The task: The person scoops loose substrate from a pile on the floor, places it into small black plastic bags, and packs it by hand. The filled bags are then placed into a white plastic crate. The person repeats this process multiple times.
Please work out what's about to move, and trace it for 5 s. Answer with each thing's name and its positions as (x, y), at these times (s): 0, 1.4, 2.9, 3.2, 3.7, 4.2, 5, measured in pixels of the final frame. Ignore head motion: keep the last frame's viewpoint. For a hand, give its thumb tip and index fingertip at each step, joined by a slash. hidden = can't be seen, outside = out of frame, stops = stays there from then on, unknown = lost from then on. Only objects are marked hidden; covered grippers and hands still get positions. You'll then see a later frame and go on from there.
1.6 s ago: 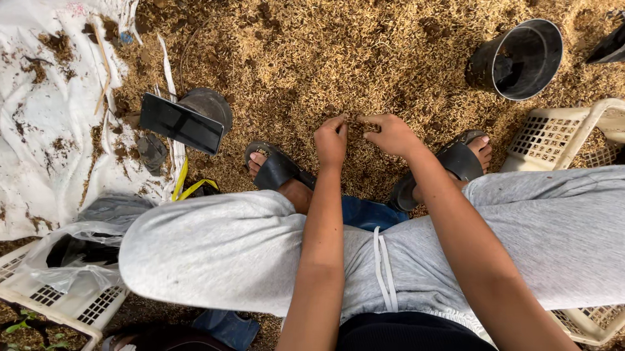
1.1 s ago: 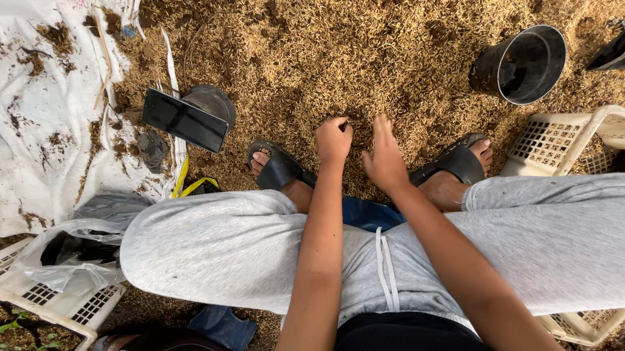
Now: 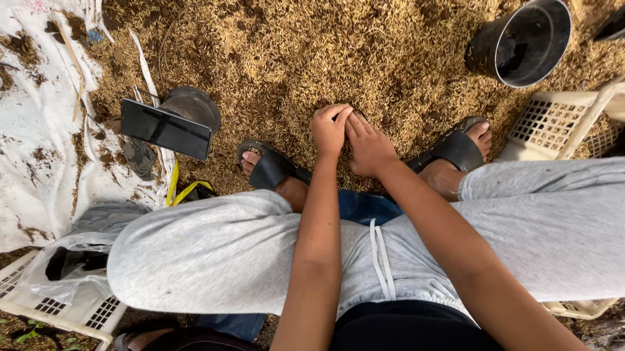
left hand: (350, 107)/(347, 105) (334, 117)/(331, 119) (336, 125)/(339, 128) (342, 113)/(332, 99) (339, 119)/(333, 111) (337, 112)/(330, 103) (339, 119)/(332, 115)
right hand: (351, 163)/(348, 118) (353, 140)/(338, 114) (346, 134)/(345, 131) (350, 110)/(359, 92) (376, 107)/(391, 96) (354, 122)/(352, 111) (355, 93)/(358, 99)

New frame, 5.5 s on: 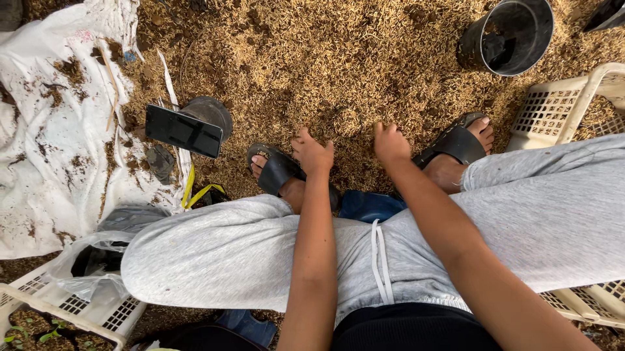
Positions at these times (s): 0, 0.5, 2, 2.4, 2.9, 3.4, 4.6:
small black plastic bag: (335, 135) (340, 129) (340, 128) (333, 128) (345, 126) (337, 127) (345, 126)
left hand: (331, 141)/(306, 127) (337, 126)/(335, 115) (337, 127)/(332, 137) (319, 123)/(325, 137) (335, 122)/(331, 140) (323, 127)/(325, 136) (330, 124)/(329, 136)
right hand: (377, 137)/(381, 115) (355, 126)/(353, 115) (360, 136)/(358, 131) (332, 140)/(331, 108) (367, 146)/(359, 138) (336, 151)/(343, 110) (341, 150)/(364, 109)

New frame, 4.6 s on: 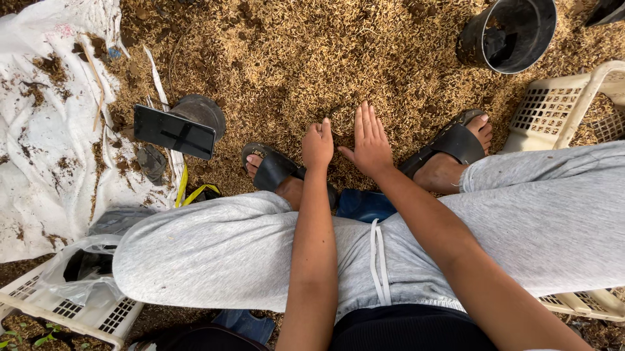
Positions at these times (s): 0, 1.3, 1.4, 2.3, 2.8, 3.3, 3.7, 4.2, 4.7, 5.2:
small black plastic bag: (341, 122) (342, 108) (341, 109) outside (601, 187) (621, 126) (604, 128) (607, 126) outside outside
left hand: (326, 120)/(325, 132) (337, 110)/(331, 103) (338, 112)/(332, 104) (331, 71)/(330, 58) (314, 102)/(314, 96) (286, 139)/(285, 141) (291, 140)/(291, 138) stops
right hand: (337, 147)/(361, 105) (344, 111)/(347, 99) (343, 113)/(344, 103) outside (610, 187)/(589, 190) (614, 140)/(586, 145) (619, 135)/(586, 141) (615, 129)/(581, 139) (560, 103)/(564, 109) (571, 100)/(557, 114)

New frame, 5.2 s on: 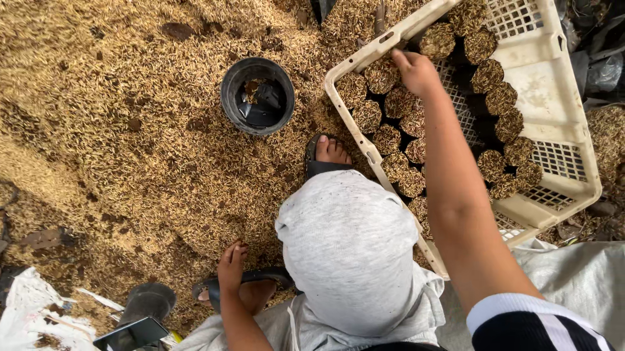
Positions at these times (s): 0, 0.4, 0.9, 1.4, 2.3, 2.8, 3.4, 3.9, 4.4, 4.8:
small black plastic bag: hidden hidden hidden (255, 93) (215, 211) (212, 211) (219, 215) (201, 229) (201, 221) (209, 211)
left hand: (238, 242)/(239, 237) (241, 239)/(242, 235) (224, 233)/(196, 235) (245, 207)/(225, 201) (215, 215)/(205, 208) (214, 224)/(201, 215) (216, 215)/(228, 211) (197, 230)/(166, 228) (189, 225)/(175, 223) (206, 211)/(196, 214)
right hand: (390, 48)/(400, 57) (395, 52)/(403, 59) (251, 130)/(255, 98) (257, 101)/(248, 90) (229, 212)/(226, 207) (224, 208)/(221, 204) (220, 213)/(219, 209) (213, 216)/(201, 213) (206, 206)/(211, 207) (215, 207)/(205, 202)

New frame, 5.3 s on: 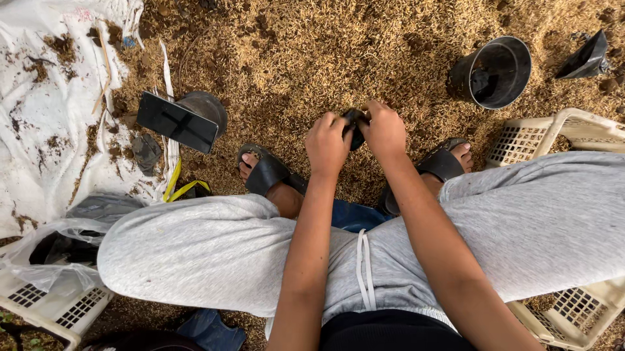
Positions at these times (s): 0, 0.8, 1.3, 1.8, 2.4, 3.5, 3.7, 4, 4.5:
small black plastic bag: (353, 128) (317, 130) (314, 134) (326, 134) (335, 136) (340, 142) (340, 141) (343, 145) (335, 139)
left hand: (350, 131)/(345, 123) (307, 136)/(308, 118) (305, 141)/(301, 122) (323, 142)/(313, 121) (335, 145)/(329, 126) (337, 143)/(325, 135) (336, 146)/(324, 135) (331, 146)/(336, 135) (327, 148)/(325, 139)
right hand: (362, 124)/(367, 110) (342, 134)/(346, 122) (348, 81)/(352, 77) (345, 148)/(340, 122) (337, 126)/(339, 115) (354, 169)/(363, 128) (366, 164)/(357, 129) (361, 140)/(363, 127) (336, 138)/(336, 129)

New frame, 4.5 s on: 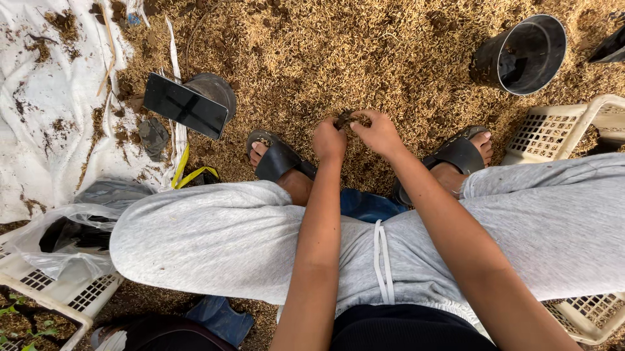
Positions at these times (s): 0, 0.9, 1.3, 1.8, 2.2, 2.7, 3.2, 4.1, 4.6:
left hand: (339, 134)/(337, 124) (340, 109)/(341, 102) (343, 115)/(344, 108) (348, 125)/(348, 113) (333, 131)/(337, 122) (337, 123)/(338, 105) (337, 117)/(326, 109) (339, 129)/(339, 112) (325, 122)/(327, 112)
right hand: (350, 124)/(349, 114) (350, 145)/(347, 119) (354, 132)/(347, 126) (377, 136)/(402, 126) (356, 156)/(369, 113) (372, 152)/(362, 123) (370, 126)/(372, 115) (355, 106)/(353, 103) (353, 109)/(356, 101)

